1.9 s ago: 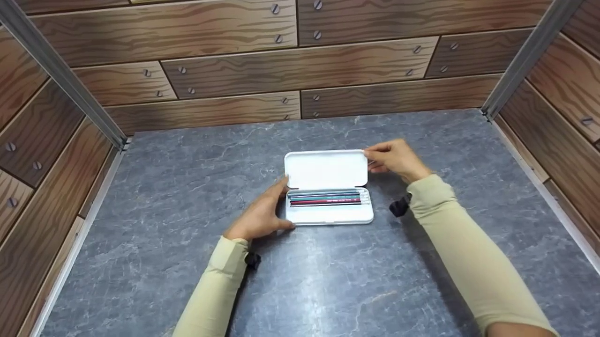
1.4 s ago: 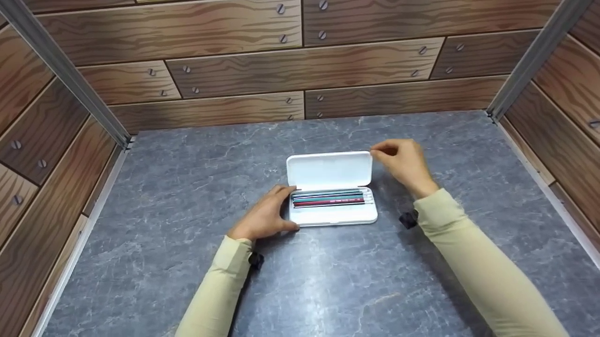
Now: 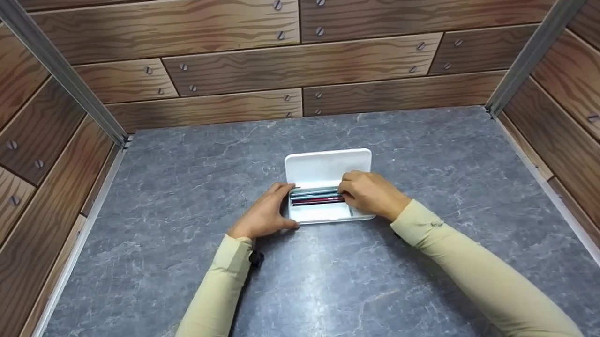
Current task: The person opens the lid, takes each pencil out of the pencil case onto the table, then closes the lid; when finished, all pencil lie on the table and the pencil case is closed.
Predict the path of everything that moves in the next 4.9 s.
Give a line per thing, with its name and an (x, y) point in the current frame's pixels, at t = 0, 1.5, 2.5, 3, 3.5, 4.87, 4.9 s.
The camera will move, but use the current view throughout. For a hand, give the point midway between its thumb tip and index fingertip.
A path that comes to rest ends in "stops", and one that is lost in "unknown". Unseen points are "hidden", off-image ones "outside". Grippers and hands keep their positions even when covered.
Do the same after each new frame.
black pencil: hidden hidden hidden hidden (319, 196) (359, 163) (362, 162)
right hand: (352, 200) (398, 205) (384, 192) (350, 197) (350, 198) (384, 185) (386, 184)

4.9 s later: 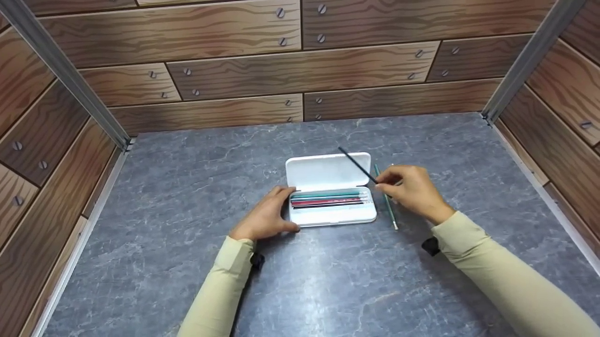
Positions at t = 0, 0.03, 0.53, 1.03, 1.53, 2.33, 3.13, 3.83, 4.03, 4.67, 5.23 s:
black pencil: (359, 167) (362, 165) (392, 186) (391, 192) (390, 194) (384, 199) stops
teal pencil: hidden hidden hidden hidden hidden hidden hidden (329, 186) (338, 179) (389, 169) (399, 190)
right hand: (384, 188) (385, 188) (401, 196) (398, 203) (396, 204) (360, 193) (354, 202) (363, 196) (372, 192) (407, 193) (411, 205)

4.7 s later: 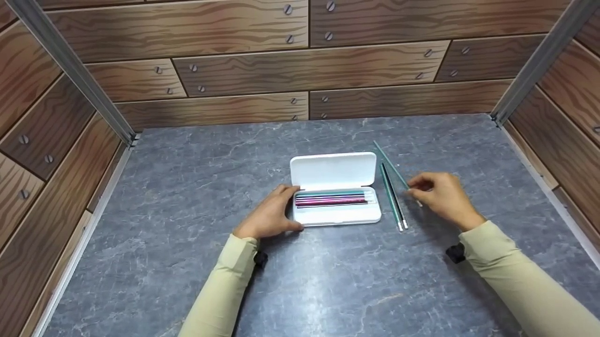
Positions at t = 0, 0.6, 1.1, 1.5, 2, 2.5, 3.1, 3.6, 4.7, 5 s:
teal pencil: (395, 169) (405, 192) (400, 194) (400, 195) (398, 190) stops
red pencil: hidden hidden hidden hidden hidden hidden hidden (327, 199) (369, 167) (391, 170)
right hand: (413, 194) (416, 206) (412, 209) (410, 210) (387, 189) (361, 201) (359, 203) (362, 204) (399, 186) (416, 193)

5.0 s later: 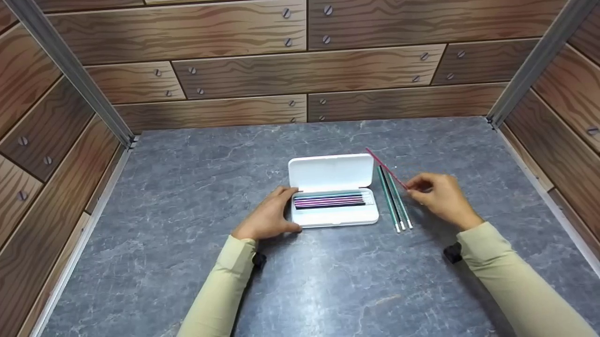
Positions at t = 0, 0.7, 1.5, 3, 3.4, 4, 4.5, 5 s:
red pencil: (388, 171) (409, 188) (403, 195) (391, 186) stops
right hand: (413, 194) (421, 206) (413, 213) (353, 205) stops

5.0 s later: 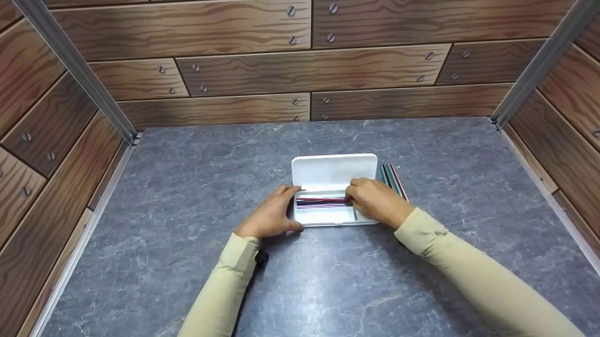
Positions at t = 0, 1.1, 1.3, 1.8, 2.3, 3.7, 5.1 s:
red pencil: (323, 198) (400, 166) (408, 179) (408, 191) (407, 193) (400, 180) (400, 180)
dark green-black pencil: hidden hidden hidden hidden hidden (325, 201) (346, 183)
right hand: (359, 204) (411, 190) (418, 196) (416, 204) (416, 203) (359, 208) (377, 197)

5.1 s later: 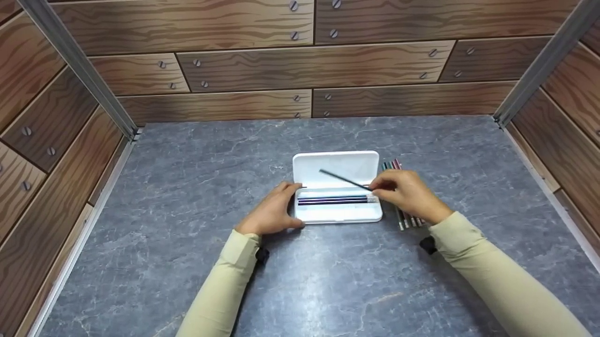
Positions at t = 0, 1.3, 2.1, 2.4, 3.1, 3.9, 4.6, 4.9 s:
dark green-black pencil: (348, 181) (416, 190) (407, 172) stops
dark blue pencil: (334, 198) (334, 198) (334, 198) (334, 198) (328, 199) (333, 190) (362, 172) (386, 166)
right hand: (378, 195) (423, 202) (388, 181) (365, 194) (360, 203) (364, 199) (389, 192) (406, 190)

